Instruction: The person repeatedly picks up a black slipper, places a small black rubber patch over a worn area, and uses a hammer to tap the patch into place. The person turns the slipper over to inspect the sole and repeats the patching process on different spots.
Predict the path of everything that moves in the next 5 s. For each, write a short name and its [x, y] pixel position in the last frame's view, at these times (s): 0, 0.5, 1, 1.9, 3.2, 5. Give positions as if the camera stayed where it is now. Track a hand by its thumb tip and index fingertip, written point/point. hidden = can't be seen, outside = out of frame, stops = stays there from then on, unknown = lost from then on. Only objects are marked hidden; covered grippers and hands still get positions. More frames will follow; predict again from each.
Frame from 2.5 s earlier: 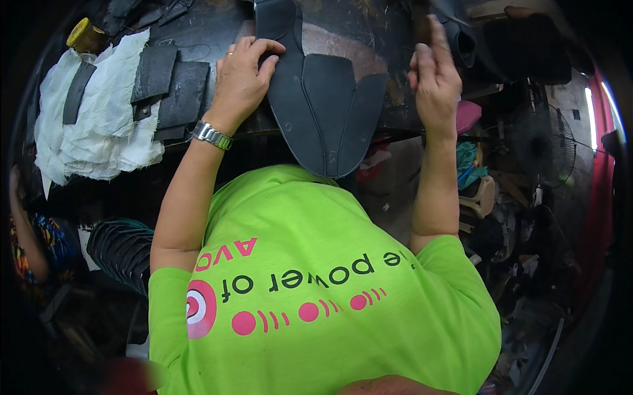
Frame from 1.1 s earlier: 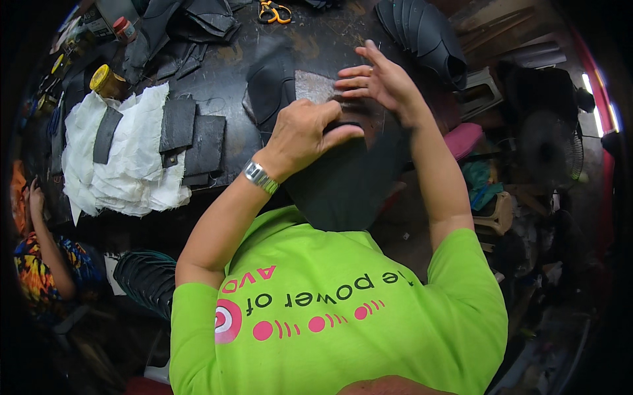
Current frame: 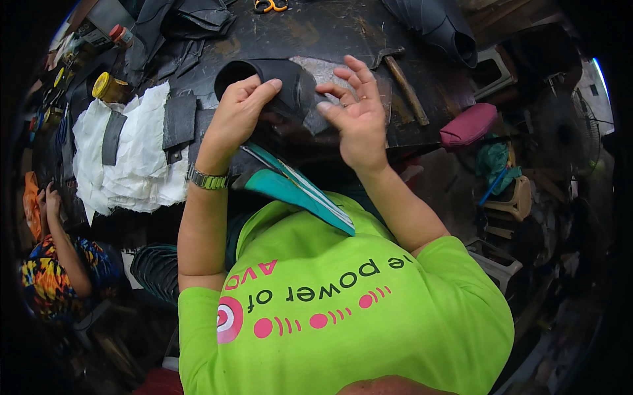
black shoe upper with teal lining: [287, 133] [291, 112] [313, 133] [318, 139] [303, 135] [306, 139]
left hand: [273, 75]/[282, 92] [276, 84]/[275, 96] [314, 88]/[287, 107] [313, 103]/[288, 121] [300, 131]/[294, 113] [302, 152]/[274, 135]
right hand: [321, 111]/[345, 62] [324, 183]/[312, 162] [334, 144]/[334, 131] [334, 147]/[332, 131] [308, 143]/[302, 127] [316, 106]/[303, 105]

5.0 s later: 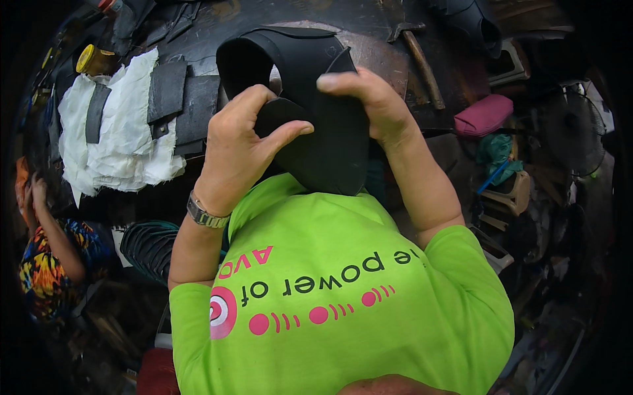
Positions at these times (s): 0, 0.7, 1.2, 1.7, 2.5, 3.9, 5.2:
black shoe upper with teal lining: [312, 114] [309, 119] [306, 115] [300, 115] [298, 115] [275, 44] [324, 65]
hammer with wooden handle: [422, 65] [422, 65] [422, 65] [422, 65] [422, 65] hidden [371, 59]
left hand: [305, 128]/[274, 107] [290, 133]/[270, 116] [286, 123]/[270, 106] [266, 111]/[257, 107] [268, 107]/[267, 101] [245, 83]/[249, 61] [234, 49]/[248, 35]
right hand: [327, 76]/[311, 74] [311, 86]/[299, 91] [307, 124]/[300, 102] [303, 125]/[293, 96] [301, 126]/[289, 96] [349, 91]/[332, 70] [384, 81]/[390, 42]

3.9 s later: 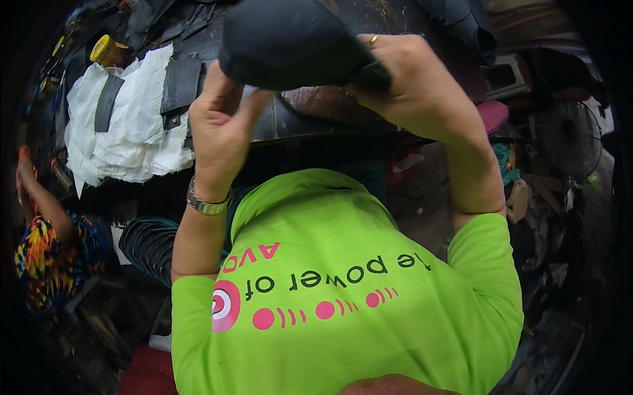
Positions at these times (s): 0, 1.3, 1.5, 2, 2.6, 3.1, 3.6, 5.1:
black shoe upper with teal lining: [292, 44] [331, 69] [318, 71] [331, 65] [336, 66] [343, 64] [346, 62] [350, 68]
hammer with wooden handle: hidden [376, 63] [371, 59] [342, 70] [389, 72] [390, 79] [339, 110] [331, 102]
left hand: [262, 78]/[267, 59] [248, 49]/[261, 38] [254, 52]/[266, 38] [253, 51]/[264, 37] [269, 39]/[273, 34] [283, 80]/[297, 30] [282, 80]/[301, 31] [285, 65]/[299, 29]
right hand: [356, 90]/[341, 71] [387, 84]/[393, 47] [361, 101]/[356, 62] [348, 96]/[341, 65] [395, 106]/[393, 73] [388, 111]/[387, 80] [349, 134]/[345, 103] [344, 122]/[337, 92]

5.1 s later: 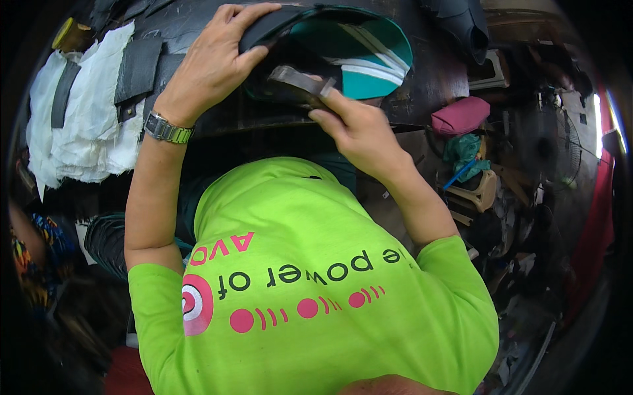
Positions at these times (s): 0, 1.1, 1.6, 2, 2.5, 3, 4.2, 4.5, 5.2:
black shoe upper with teal lining: [331, 51] [333, 49] [317, 85] [281, 106] [274, 104] [271, 103] [281, 25] [287, 29] [286, 32]
hammer with wooden handle: [307, 89] [419, 85] [419, 85] [419, 85] [419, 85] [419, 85] [419, 85] [425, 61] [360, 79]
left hand: [257, 44]/[278, 5] [314, 159]/[351, 129] [245, 92]/[239, 58] [232, 115]/[238, 93] [233, 114]/[235, 92] [194, 89]/[210, 80] [216, 42]/[221, 31] [222, 51]/[226, 38] [230, 54]/[231, 41]
right hand: [320, 113]/[314, 78] [382, 56]/[364, 35] [362, 86]/[342, 58] [329, 120]/[318, 79] [332, 125]/[315, 89] [353, 133]/[317, 105] [367, 84]/[371, 75] [422, 78]/[432, 56] [359, 107]/[363, 75]

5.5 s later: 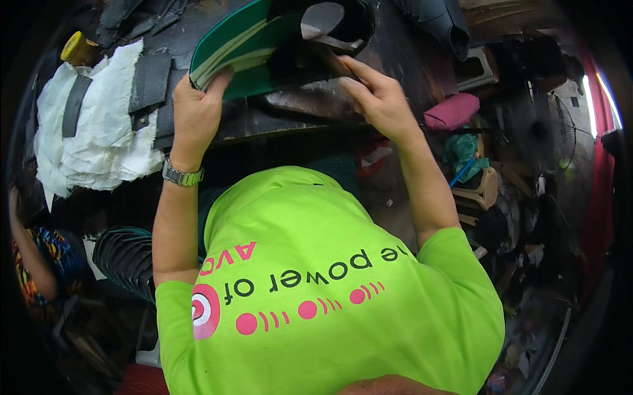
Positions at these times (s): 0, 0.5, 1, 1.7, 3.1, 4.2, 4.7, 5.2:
black shoe upper with teal lining: [272, 47] [276, 48] [290, 53] [293, 69] [444, 28] outside outside outside
hammer with wooden handle: [334, 54] [391, 77] stops
nested stack of black shoe uppers: [435, 22] [435, 22] [435, 22] [435, 22] [435, 22] outside outside outside
left hand: [227, 71]/[226, 61] [213, 72]/[214, 54] [220, 64]/[256, 59] [229, 71]/[254, 64] [286, 80]/[294, 66] [280, 69]/[285, 62] [287, 79]/[290, 67] [293, 78]/[293, 65]
right hand: [345, 85]/[346, 62] [389, 81]/[408, 44] [385, 62]/[360, 37] [369, 71]/[347, 67] [446, 61]/[464, 49] outside outside outside

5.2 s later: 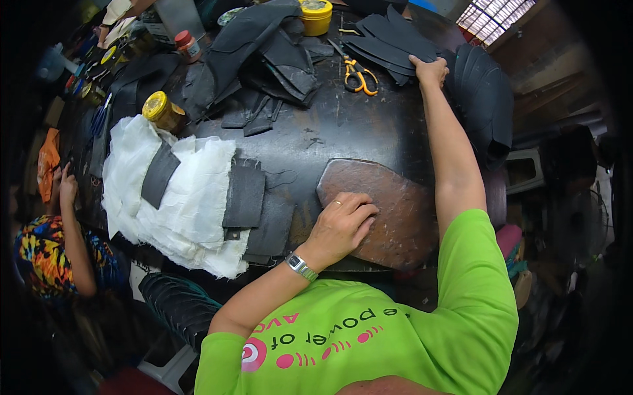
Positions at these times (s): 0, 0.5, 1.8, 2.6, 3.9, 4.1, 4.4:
bunch of flat black cut pieces: [391, 44] [393, 46] [387, 44] [437, 38] [414, 138] stops
long black leather panel: [242, 41] [242, 41] [242, 41] [242, 41] [226, 22] [356, 120] [369, 173]
left hand: [370, 220]/[372, 209] [369, 219]/[374, 209] [365, 220]/[371, 211] [364, 219]/[370, 210] [256, 31]/[211, 16] [372, 171]/[317, 108] [363, 201]/[348, 157]
right hand: [409, 56]/[440, 59] [406, 57]/[438, 58] [410, 72]/[413, 50] [444, 60]/[443, 43] [406, 219]/[400, 200] [402, 170]/[387, 143] [386, 166]/[376, 144]

